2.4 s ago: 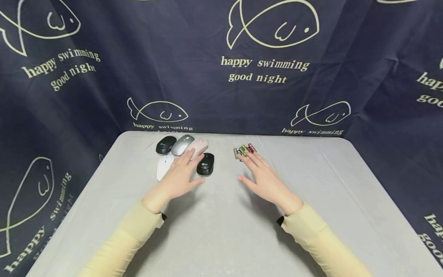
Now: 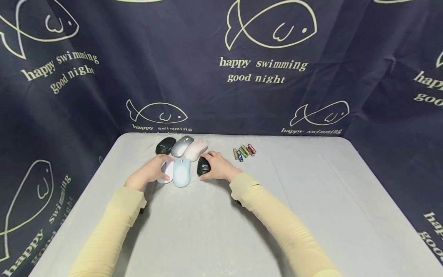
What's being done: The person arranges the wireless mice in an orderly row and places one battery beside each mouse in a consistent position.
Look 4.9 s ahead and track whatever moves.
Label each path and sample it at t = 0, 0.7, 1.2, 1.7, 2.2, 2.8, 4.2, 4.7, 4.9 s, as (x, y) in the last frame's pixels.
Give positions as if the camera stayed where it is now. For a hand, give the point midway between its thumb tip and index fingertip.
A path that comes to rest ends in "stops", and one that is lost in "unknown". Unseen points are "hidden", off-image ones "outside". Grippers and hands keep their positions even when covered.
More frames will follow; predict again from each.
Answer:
black wireless mouse with logo: (204, 165) (206, 166) (206, 172) (206, 175) (206, 177) (207, 175) (202, 171) stops
right hand: (204, 166) (205, 167) (205, 173) (205, 175) (205, 178) (204, 176) (194, 167) (182, 167) (181, 170)

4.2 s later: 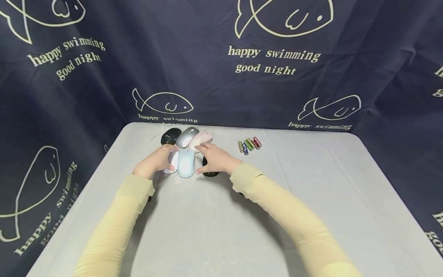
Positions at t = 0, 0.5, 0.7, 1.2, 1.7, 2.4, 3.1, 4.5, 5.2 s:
light blue wireless mouse: (186, 163) (186, 163) (185, 163) (184, 163) (184, 164) (184, 167) (185, 165) (227, 152) (235, 159)
right hand: (199, 159) (187, 159) (186, 162) (184, 165) (184, 165) (185, 169) (186, 166) (226, 152) (237, 159)

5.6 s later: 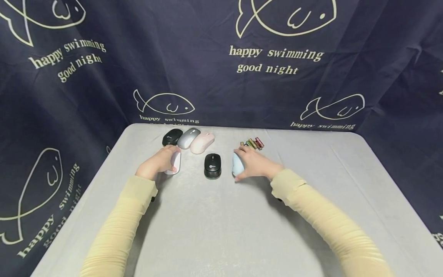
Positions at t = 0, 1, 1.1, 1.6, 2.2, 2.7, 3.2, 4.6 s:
right hand: (239, 165) (240, 168) (240, 169) (240, 167) (229, 152) (221, 143) (215, 139) (201, 142)

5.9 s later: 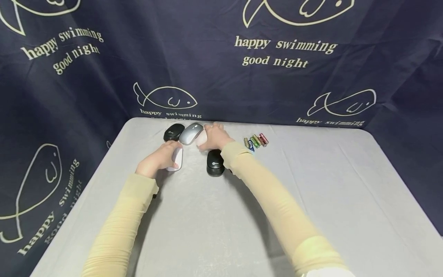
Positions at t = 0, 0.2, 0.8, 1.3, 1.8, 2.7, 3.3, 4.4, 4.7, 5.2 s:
pink wireless mouse: (203, 138) (206, 136) (215, 132) (227, 127) (241, 128) (262, 144) (272, 159) (280, 166) stops
right hand: (206, 138) (208, 135) (217, 130) (229, 126) (242, 127) (264, 146) (274, 161) (283, 167) stops

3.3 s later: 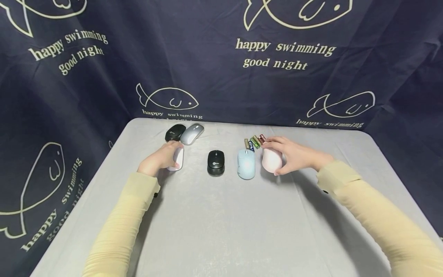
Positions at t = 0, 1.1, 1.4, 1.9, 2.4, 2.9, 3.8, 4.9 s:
pink wireless mouse: (272, 159) (280, 167) stops
left hand: (184, 156) (183, 157) (184, 157) (184, 157) (184, 157) (184, 157) (183, 157) (179, 145)
right hand: (274, 161) (282, 168) (282, 169) (281, 170) (281, 156) (283, 153) (282, 158) (282, 158)

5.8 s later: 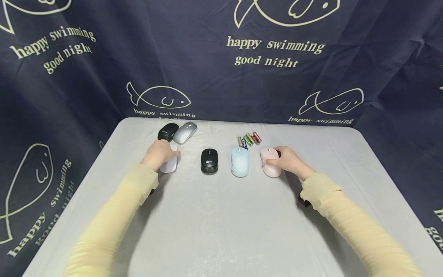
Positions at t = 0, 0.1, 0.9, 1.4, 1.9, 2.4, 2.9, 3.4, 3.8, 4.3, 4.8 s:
white wireless mouse: (170, 161) (170, 162) (182, 173) (195, 183) (202, 192) (207, 198) stops
left hand: (175, 150) (176, 151) (190, 165) (204, 174) (213, 183) (218, 189) (219, 189) (218, 188) (213, 185) (205, 164) (200, 141)

